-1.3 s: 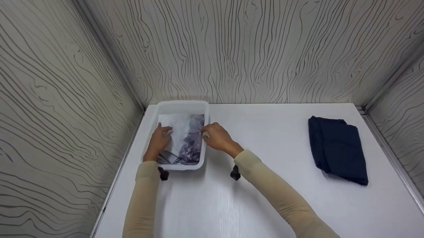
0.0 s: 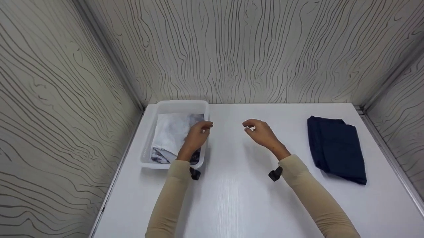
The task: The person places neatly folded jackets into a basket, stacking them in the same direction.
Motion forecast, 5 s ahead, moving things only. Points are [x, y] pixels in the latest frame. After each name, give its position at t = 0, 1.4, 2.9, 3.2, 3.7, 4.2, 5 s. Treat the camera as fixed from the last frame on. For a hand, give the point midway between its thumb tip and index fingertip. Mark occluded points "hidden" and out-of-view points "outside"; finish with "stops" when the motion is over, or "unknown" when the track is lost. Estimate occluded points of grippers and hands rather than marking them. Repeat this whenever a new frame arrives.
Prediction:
folded navy blue jacket: [337, 149] [337, 149] [332, 149] [330, 149] [317, 146] [301, 142] [280, 132]
left hand: [216, 132] [269, 137] [288, 143] [286, 143] [280, 146] [274, 142] [265, 129]
right hand: [249, 132] [318, 135] [357, 160] [354, 161] [338, 153] [320, 145] [301, 134]

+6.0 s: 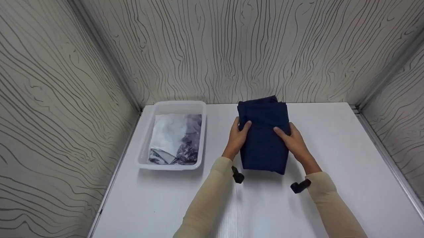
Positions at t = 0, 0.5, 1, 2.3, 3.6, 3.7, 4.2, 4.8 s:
folded navy blue jacket: [264, 136] [263, 134] [258, 133] [242, 127] [213, 125] [210, 125] [199, 126] [185, 128]
left hand: [254, 125] [251, 121] [254, 126] [237, 121] [208, 120] [205, 120] [193, 121] [179, 123]

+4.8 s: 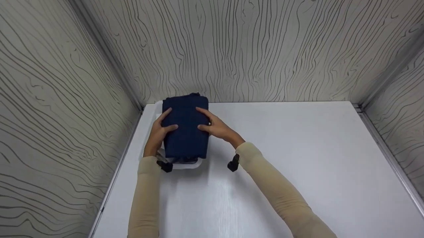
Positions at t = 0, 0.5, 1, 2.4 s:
folded navy blue jacket: [185, 127] [178, 128] [176, 131] [180, 133]
left hand: [180, 122] [172, 122] [169, 127] [183, 141]
right hand: [202, 123] [196, 125] [194, 132] [199, 143]

